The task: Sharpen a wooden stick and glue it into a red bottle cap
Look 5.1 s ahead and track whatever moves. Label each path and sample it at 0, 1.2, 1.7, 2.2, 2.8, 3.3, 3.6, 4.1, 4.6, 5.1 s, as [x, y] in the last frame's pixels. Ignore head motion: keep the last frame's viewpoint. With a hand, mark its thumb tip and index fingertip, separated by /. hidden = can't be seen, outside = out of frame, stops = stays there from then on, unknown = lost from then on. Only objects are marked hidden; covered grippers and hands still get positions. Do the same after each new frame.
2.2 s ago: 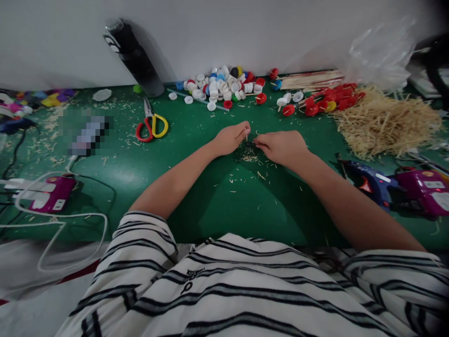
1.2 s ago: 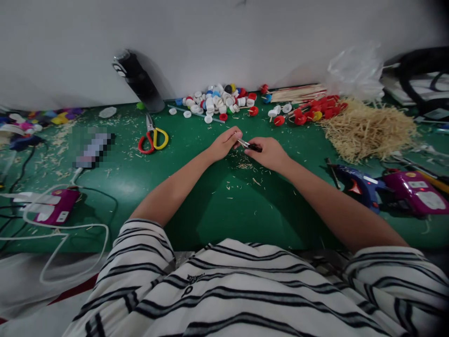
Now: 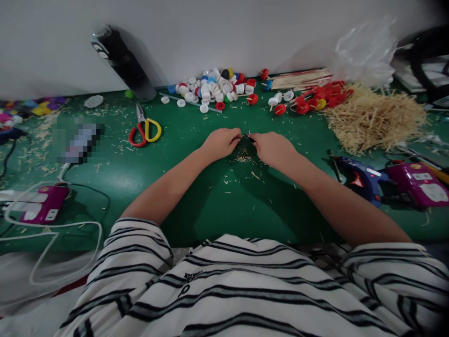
slim silver and black utility knife: [252, 138] [249, 137] [250, 138] [250, 138] [252, 138] [252, 139] [250, 138] [253, 141] [268, 125] [261, 131]
left hand: [237, 140]/[238, 141] [236, 140]/[238, 141] [236, 139]/[238, 140] [236, 139]/[237, 140] [237, 139]/[237, 140] [236, 139]/[238, 140] [236, 139]/[238, 140] [237, 139]/[237, 140] [242, 137]/[239, 135] [238, 129]/[244, 124]
right hand: [255, 145]/[250, 143] [255, 145]/[250, 143] [254, 145]/[249, 142] [256, 145]/[251, 142] [259, 148]/[253, 145] [258, 147]/[252, 144] [256, 145]/[250, 141] [262, 151]/[255, 146] [261, 132]/[265, 140] [253, 132]/[257, 149]

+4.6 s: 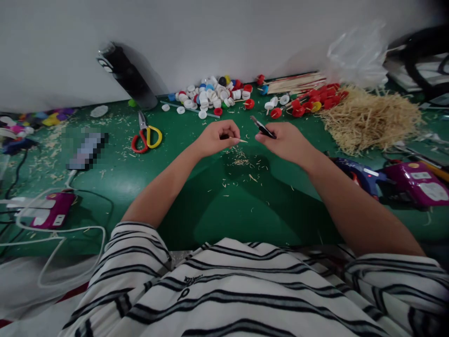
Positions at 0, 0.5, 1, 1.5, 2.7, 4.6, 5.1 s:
short wooden stick: [241, 140] [240, 138] [242, 139] [240, 144] [243, 141] [198, 147] [193, 144]
slim silver and black utility knife: [264, 129] [256, 135] [253, 138] [256, 131] [256, 135] [291, 147] [291, 147]
left hand: [239, 141]/[236, 140] [234, 133]/[240, 128] [243, 135]/[240, 135] [241, 143]/[237, 138] [241, 135]/[238, 134] [202, 143]/[203, 144] [215, 114]/[209, 103]
right hand: [257, 136]/[262, 143] [249, 136]/[254, 152] [247, 140]/[255, 153] [248, 136]/[254, 146] [244, 148]/[253, 151] [293, 123]/[284, 117] unknown

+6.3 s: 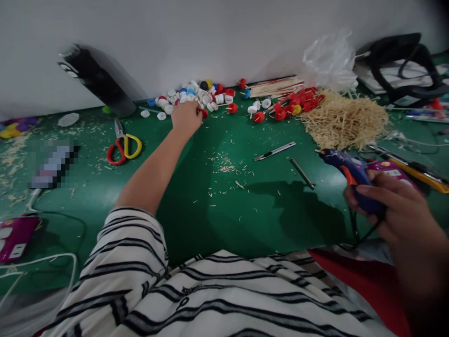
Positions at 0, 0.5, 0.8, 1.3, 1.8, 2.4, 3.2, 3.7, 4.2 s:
red bottle cap: [203, 113] [204, 119] [188, 135] [194, 159] [188, 184] [191, 187] stops
blue hot glue gun: [352, 173] [357, 155] [348, 148] [282, 154] [231, 176] [221, 185] [224, 187] stops
left hand: [199, 114]/[200, 112] [206, 119]/[210, 115] [192, 139]/[197, 126] [199, 158]/[205, 147] [198, 196]/[191, 175] [199, 201]/[194, 177] [202, 202]/[196, 178] stops
right hand: [348, 189]/[364, 181] [360, 171]/[352, 178] [353, 163]/[346, 165] [295, 164]/[288, 163] [253, 185]/[252, 190] [249, 193]/[256, 201] stops

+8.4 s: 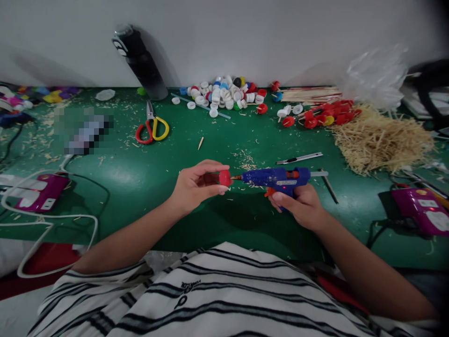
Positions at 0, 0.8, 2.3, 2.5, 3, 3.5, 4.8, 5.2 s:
right hand: [271, 192]/[278, 204] [271, 193]/[278, 204] [270, 191]/[269, 198] [270, 192]/[268, 197] [270, 192]/[269, 198] stops

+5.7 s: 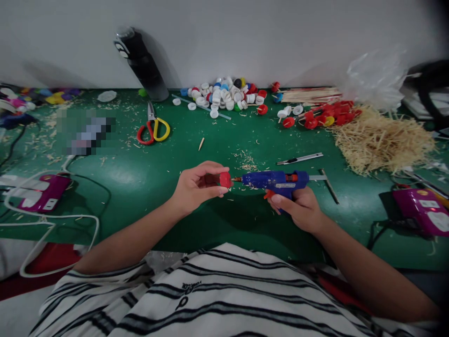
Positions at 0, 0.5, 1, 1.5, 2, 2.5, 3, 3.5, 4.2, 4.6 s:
blue hot glue gun: [277, 183] [315, 169] [313, 173] [304, 180] [291, 185] [283, 188] [281, 188] stops
right hand: [270, 194]/[276, 205] [296, 187]/[290, 192] [304, 188]/[293, 188] [294, 195]/[285, 199] [282, 199]/[280, 205] [275, 200]/[276, 208] [272, 199]/[276, 209] stops

